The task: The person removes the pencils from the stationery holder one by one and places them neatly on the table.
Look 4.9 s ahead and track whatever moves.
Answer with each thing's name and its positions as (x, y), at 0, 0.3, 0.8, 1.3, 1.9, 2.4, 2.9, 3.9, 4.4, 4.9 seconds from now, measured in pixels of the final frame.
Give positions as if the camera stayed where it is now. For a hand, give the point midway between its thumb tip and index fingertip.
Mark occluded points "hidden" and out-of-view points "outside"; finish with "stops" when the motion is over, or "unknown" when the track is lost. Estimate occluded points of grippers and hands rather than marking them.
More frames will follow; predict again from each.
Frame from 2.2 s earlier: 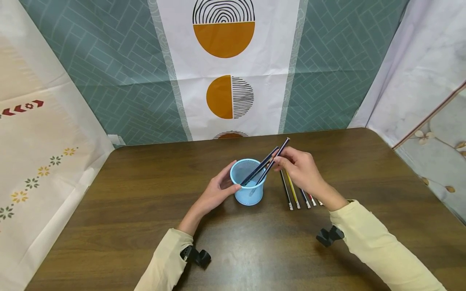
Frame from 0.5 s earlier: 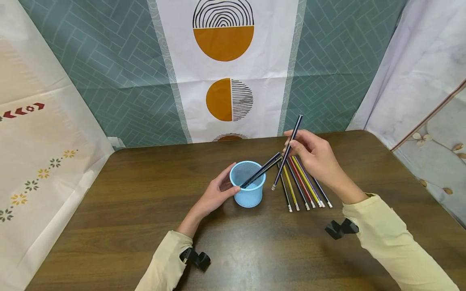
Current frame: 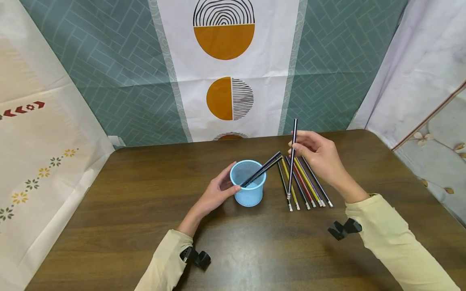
dark blue pencil: (292, 159) (293, 164) (296, 165) (303, 166) (310, 168) (316, 170) (320, 173) (326, 177) stops
right hand: (290, 141) (288, 146) (289, 146) (294, 147) (301, 148) (306, 152) (310, 156) (317, 163) stops

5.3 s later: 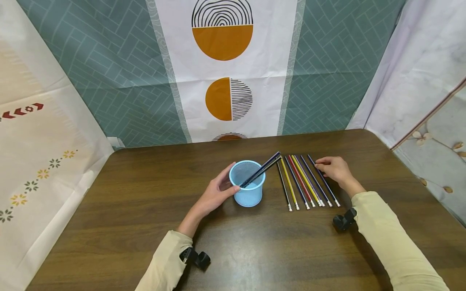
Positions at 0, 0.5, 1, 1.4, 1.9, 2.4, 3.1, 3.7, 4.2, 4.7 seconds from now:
right hand: (314, 164) (315, 161) (307, 158) (300, 157) (287, 160) (277, 168) (268, 171) (263, 171) (264, 168) (266, 165)

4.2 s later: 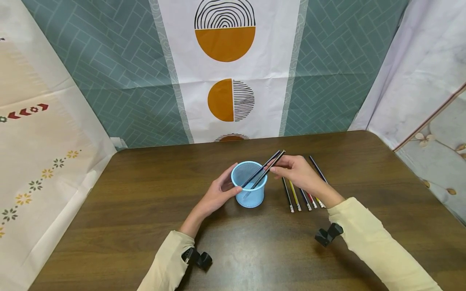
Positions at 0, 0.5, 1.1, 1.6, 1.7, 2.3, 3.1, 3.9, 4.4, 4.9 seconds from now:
black pencil: (267, 171) (269, 168) (273, 160) (279, 150) (281, 148) (287, 154) (299, 159) (310, 167) (316, 170) (323, 173)
right hand: (266, 169) (268, 166) (273, 155) (278, 144) (280, 142) (282, 141) (293, 143) (301, 150) (306, 154) (313, 157)

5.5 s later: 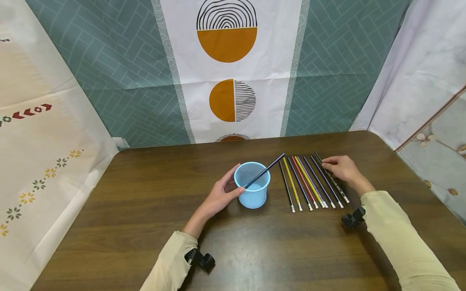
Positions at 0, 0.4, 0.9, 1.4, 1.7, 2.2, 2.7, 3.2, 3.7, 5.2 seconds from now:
right hand: (321, 164) (322, 166) (321, 166) (320, 162) (311, 160) (291, 162) (273, 167) (265, 168) (265, 169) (266, 160)

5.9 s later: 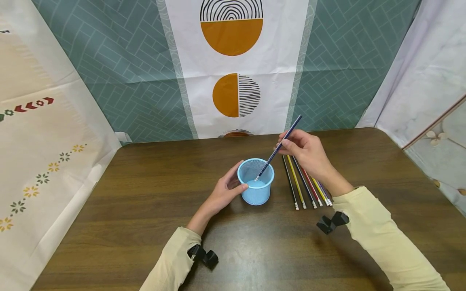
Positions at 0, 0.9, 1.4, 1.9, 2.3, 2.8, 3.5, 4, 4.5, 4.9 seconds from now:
dark blue pencil: (279, 148) (287, 144) (287, 153) (291, 160) (296, 162) (308, 165) (322, 164) (334, 166) (340, 170) (341, 174)
right hand: (279, 141) (286, 133) (284, 137) (283, 144) (289, 145) (297, 149) (312, 149) (324, 152) (331, 156) (332, 162)

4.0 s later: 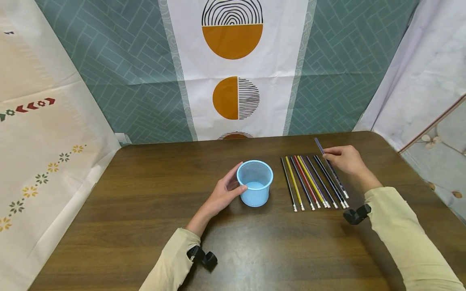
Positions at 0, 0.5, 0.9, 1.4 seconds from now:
dark blue pencil: (331, 168) (338, 172) (339, 176) (340, 179)
right hand: (322, 154) (329, 158) (330, 164) (330, 166)

